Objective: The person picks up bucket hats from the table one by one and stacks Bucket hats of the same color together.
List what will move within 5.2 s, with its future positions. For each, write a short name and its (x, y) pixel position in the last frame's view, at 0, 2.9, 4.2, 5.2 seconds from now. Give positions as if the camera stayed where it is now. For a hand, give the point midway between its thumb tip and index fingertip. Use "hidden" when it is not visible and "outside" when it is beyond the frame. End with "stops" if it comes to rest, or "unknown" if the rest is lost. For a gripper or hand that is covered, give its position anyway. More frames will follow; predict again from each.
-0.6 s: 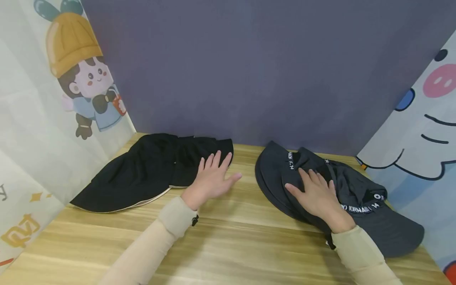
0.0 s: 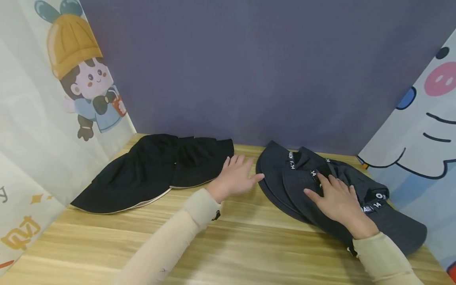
dark gray bucket hat with lettered band: hidden (335, 225) (301, 224) (251, 226)
left hand: (261, 166) (297, 193) (268, 190) (222, 196)

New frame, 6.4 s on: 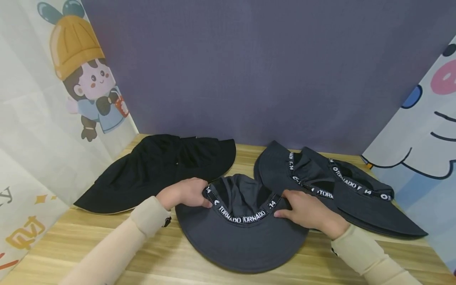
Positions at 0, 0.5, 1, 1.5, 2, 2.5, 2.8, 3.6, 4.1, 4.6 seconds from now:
left hand: (210, 202) (211, 201) (213, 200) (213, 203) (214, 202) (213, 202) (213, 202) (214, 202) (214, 205) (228, 181)
right hand: (281, 209) (279, 211) (279, 212) (280, 213) (300, 203) (322, 199) (324, 197) (331, 199) (333, 192) (327, 185)

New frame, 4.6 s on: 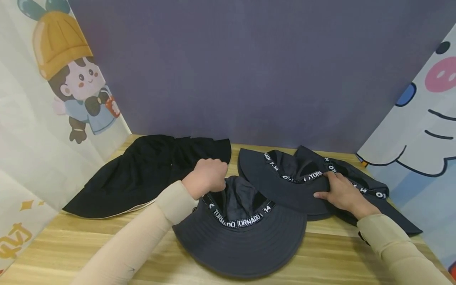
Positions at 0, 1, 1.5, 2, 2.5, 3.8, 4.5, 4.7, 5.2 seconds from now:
dark gray bucket hat with lettered band: (287, 180) (288, 175) (288, 171) (287, 169) (285, 165) (280, 150) (263, 163) (258, 168) (253, 177)
left hand: (223, 183) (252, 153) (254, 148) (255, 146) (254, 141) (245, 125) (228, 136) (224, 139) (216, 147)
right hand: (323, 185) (324, 174) (325, 170) (326, 168) (327, 163) (325, 145) (308, 152) (304, 154) (296, 161)

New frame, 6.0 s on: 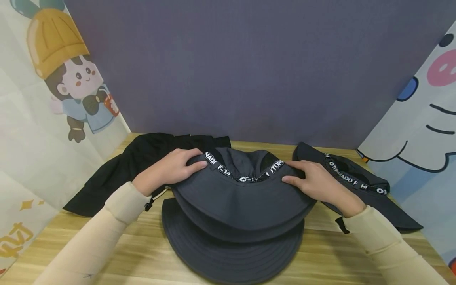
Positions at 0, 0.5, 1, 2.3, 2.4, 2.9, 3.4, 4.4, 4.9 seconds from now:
dark gray bucket hat with lettered band: (232, 257) (232, 257) (232, 257) (232, 257) (232, 257) (232, 257) (232, 257) (242, 279) (249, 271)
dark gray bucket hat with lettered band: (244, 189) (241, 199) (237, 207) (234, 222) (234, 223) (234, 225) (234, 226) (245, 220) (251, 213)
left hand: (207, 161) (203, 172) (198, 183) (194, 201) (195, 202) (197, 205) (197, 206) (207, 206) (214, 197)
right hand: (286, 170) (281, 179) (278, 189) (274, 209) (274, 211) (275, 220) (275, 225) (286, 214) (289, 206)

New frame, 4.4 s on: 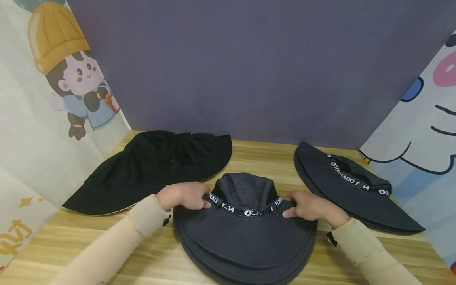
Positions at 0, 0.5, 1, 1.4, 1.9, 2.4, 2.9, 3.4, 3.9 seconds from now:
dark gray bucket hat with lettered band: (244, 279) (250, 271) (254, 258) stops
dark gray bucket hat with lettered band: (247, 220) (252, 213) (255, 205) stops
left hand: (209, 205) (215, 197) (220, 186) (221, 185) (222, 186) (222, 186) (231, 193) (231, 197) (230, 198)
right hand: (288, 214) (291, 206) (295, 195) (295, 195) (296, 196) (296, 196) (295, 197) (298, 196) (316, 189)

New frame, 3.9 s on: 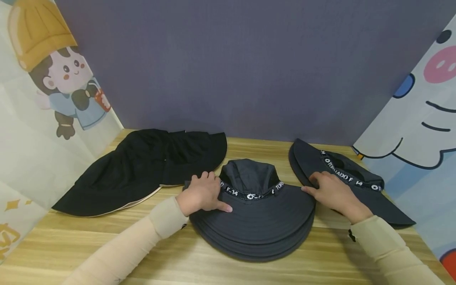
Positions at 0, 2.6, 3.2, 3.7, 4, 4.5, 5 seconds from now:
dark gray bucket hat with lettered band: (348, 184) (343, 182) (341, 172) (336, 165) (334, 160) (331, 155) (325, 149)
left hand: (225, 197) (225, 197) (225, 197) (225, 195) (223, 189) (226, 175) (232, 158)
right hand: (310, 186) (377, 185) (377, 174) (374, 166) (373, 163) (370, 160) (369, 158)

